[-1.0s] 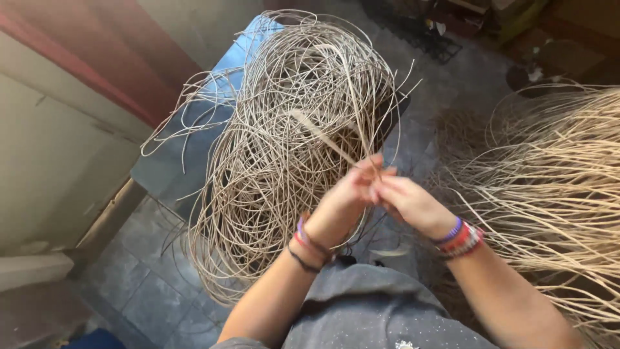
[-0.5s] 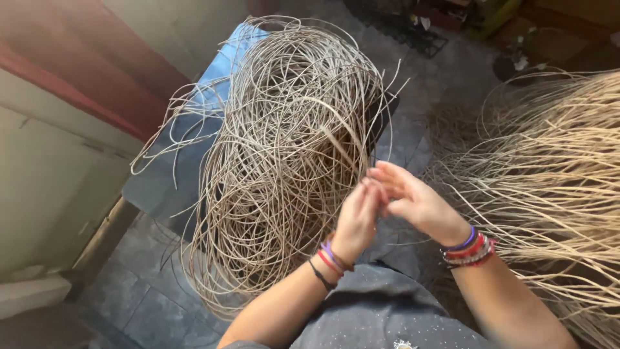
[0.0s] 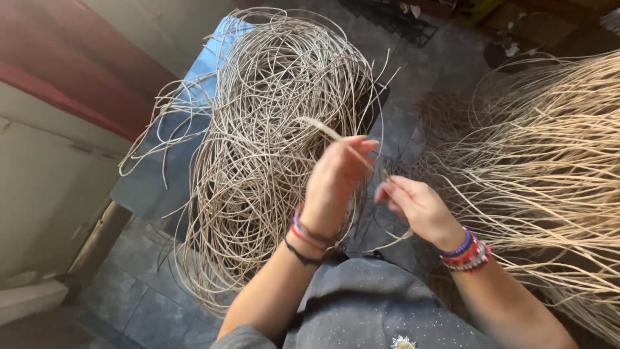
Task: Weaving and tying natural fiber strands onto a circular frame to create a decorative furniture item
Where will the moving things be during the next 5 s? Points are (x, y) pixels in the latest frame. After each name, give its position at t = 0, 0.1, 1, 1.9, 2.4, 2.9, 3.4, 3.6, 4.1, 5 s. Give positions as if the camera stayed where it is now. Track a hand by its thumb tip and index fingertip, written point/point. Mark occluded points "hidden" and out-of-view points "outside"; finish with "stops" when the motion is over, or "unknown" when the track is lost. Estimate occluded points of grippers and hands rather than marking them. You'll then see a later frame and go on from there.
thin tan fiber strand: (362, 160) (362, 164) (388, 175) (497, 273) outside outside outside outside outside outside
left hand: (344, 154)/(361, 140) (332, 143)/(351, 148) (418, 182)/(423, 190) (501, 257)/(516, 264) outside outside outside outside outside outside
right hand: (388, 182)/(378, 201) (400, 190)/(387, 204) (443, 215)/(421, 217) (486, 290)/(461, 296) outside outside outside outside outside outside

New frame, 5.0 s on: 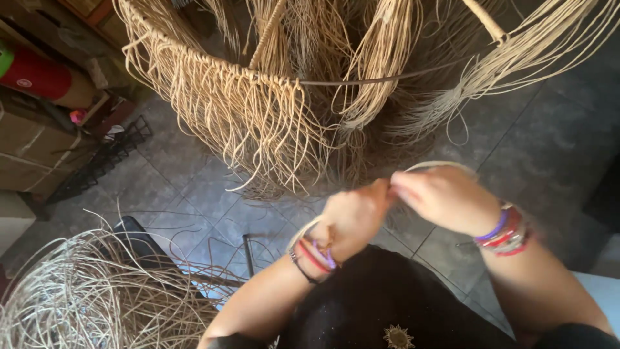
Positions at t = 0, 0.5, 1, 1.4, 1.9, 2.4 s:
thin tan fiber strand: (390, 186) (392, 183) (386, 184) (378, 191) (370, 180) (373, 90)
left hand: (386, 206)/(380, 185) (381, 196)/(375, 182) (383, 203)/(372, 192) (375, 220)/(365, 161) (324, 182)/(324, 182) (344, 142)/(350, 134)
right hand: (406, 195)/(399, 193) (401, 187)/(404, 191) (396, 191)/(390, 189) (387, 194)/(396, 199) (422, 185)/(423, 191) (445, 76)/(430, 79)

